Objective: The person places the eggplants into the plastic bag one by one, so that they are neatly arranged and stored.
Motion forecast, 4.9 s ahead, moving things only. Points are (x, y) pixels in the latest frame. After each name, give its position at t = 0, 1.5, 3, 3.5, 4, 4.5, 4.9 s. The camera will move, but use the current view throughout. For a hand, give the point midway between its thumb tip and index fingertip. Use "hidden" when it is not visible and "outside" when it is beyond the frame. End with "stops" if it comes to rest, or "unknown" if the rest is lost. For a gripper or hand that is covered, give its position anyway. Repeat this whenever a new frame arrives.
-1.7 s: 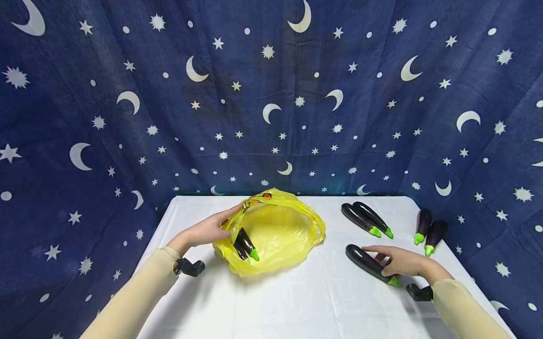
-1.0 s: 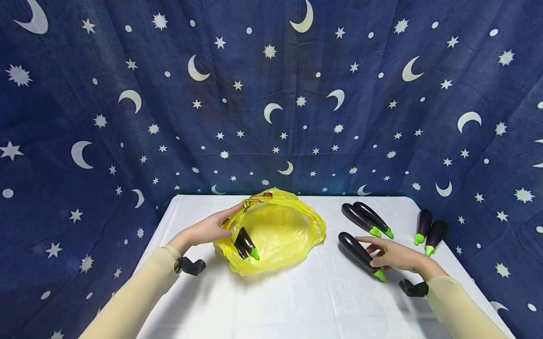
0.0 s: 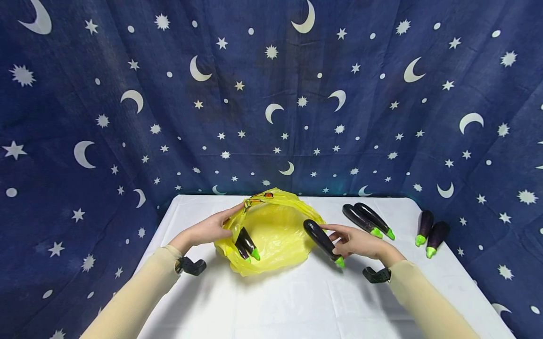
dark purple eggplant with green stem: (323, 242) (262, 232) (255, 233) stops
right hand: (329, 241) (265, 230) (255, 230) (255, 231) (262, 229) (273, 235) (300, 227)

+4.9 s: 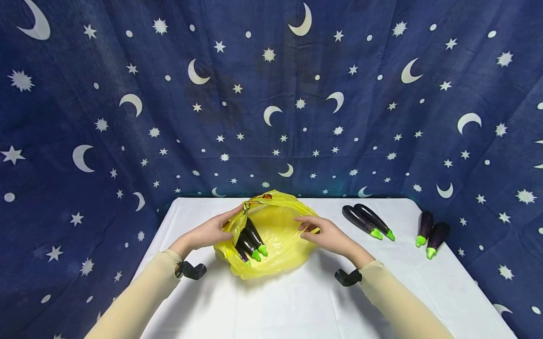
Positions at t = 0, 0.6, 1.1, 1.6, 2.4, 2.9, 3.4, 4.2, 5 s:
dark purple eggplant with green stem: (438, 238) (438, 238) (438, 238) (438, 238) (438, 235) (437, 235) (439, 234) (425, 222) (394, 222)
right hand: (299, 229) (354, 218) (423, 225) (448, 243) (447, 244) (447, 246) (450, 244) (436, 230) (405, 229)

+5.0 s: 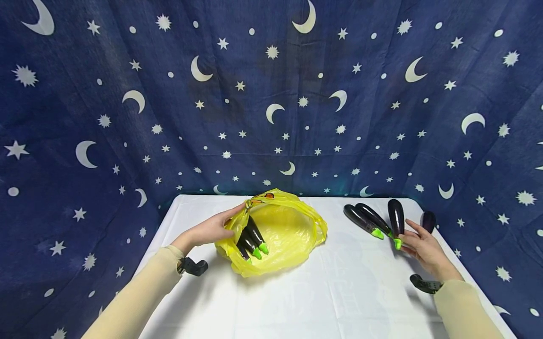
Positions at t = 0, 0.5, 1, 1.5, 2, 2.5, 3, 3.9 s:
dark purple eggplant with green stem: (396, 221) (376, 220) (360, 220) (341, 221) (316, 226) (296, 231) (276, 229) (264, 224)
right hand: (407, 229) (386, 226) (367, 225) (350, 226) (325, 231) (304, 233) (283, 231) (270, 227)

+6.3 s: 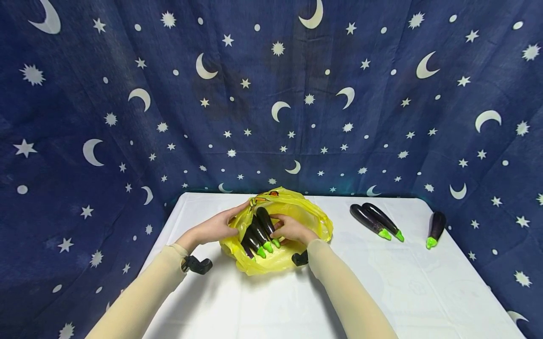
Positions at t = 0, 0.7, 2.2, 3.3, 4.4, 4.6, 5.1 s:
right hand: (271, 227) (275, 224) (339, 220) (412, 225) (446, 238) stops

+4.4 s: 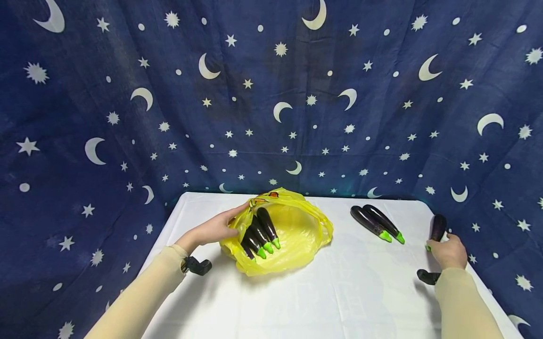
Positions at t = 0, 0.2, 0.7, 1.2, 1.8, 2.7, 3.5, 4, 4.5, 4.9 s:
dark purple eggplant with green stem: (437, 231) (437, 230) (437, 230) (434, 229) (420, 220) (360, 244) (358, 249) stops
right hand: (447, 241) (446, 241) (445, 242) (447, 243) (431, 236) (376, 254) (375, 258) (365, 249) stops

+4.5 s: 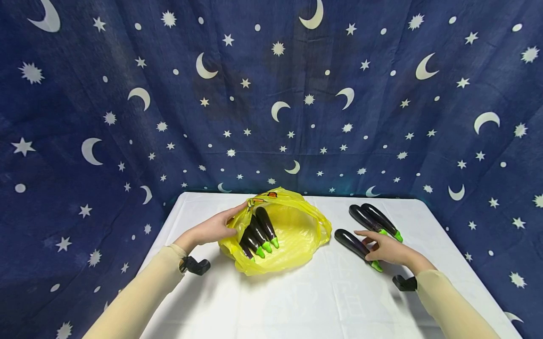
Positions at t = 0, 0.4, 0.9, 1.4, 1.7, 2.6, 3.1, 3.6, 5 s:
dark purple eggplant with green stem: (357, 248) (356, 247) (357, 247) (357, 237) (347, 234) (302, 236) (285, 231) (281, 224) (277, 222)
right hand: (363, 247) (363, 247) (363, 247) (364, 236) (354, 234) (307, 235) (289, 231) (284, 223) (280, 220)

